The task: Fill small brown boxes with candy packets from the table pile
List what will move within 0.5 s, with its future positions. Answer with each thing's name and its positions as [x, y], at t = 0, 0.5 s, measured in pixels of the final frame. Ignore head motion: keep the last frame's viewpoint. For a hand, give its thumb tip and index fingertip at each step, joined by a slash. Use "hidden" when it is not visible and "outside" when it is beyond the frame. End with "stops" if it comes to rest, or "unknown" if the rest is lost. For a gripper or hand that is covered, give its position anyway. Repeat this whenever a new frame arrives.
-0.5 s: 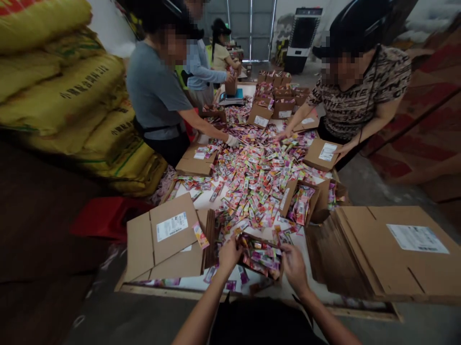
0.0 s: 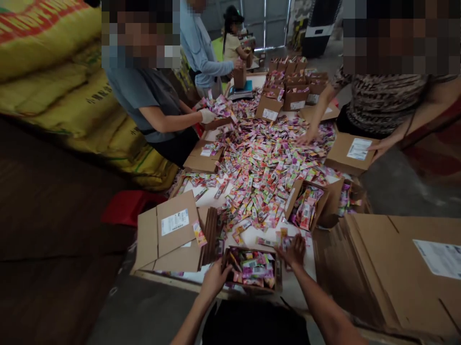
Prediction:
right hand: [279, 246]/[293, 235] [284, 250]/[283, 243]

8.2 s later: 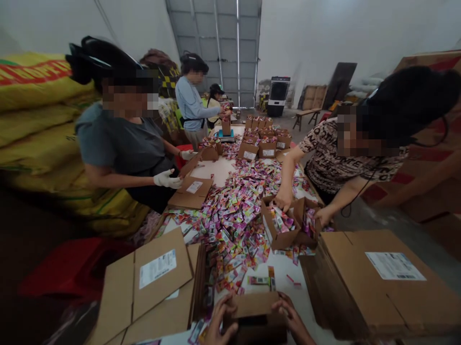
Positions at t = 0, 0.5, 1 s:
small brown cardboard box: [256, 316] [255, 323] [263, 324]
left hand: [236, 327]/[236, 311] [237, 313]/[235, 306] outside/[258, 309]
right hand: [277, 311]/[273, 312] [271, 316]/[273, 296] [276, 302]/[274, 299]

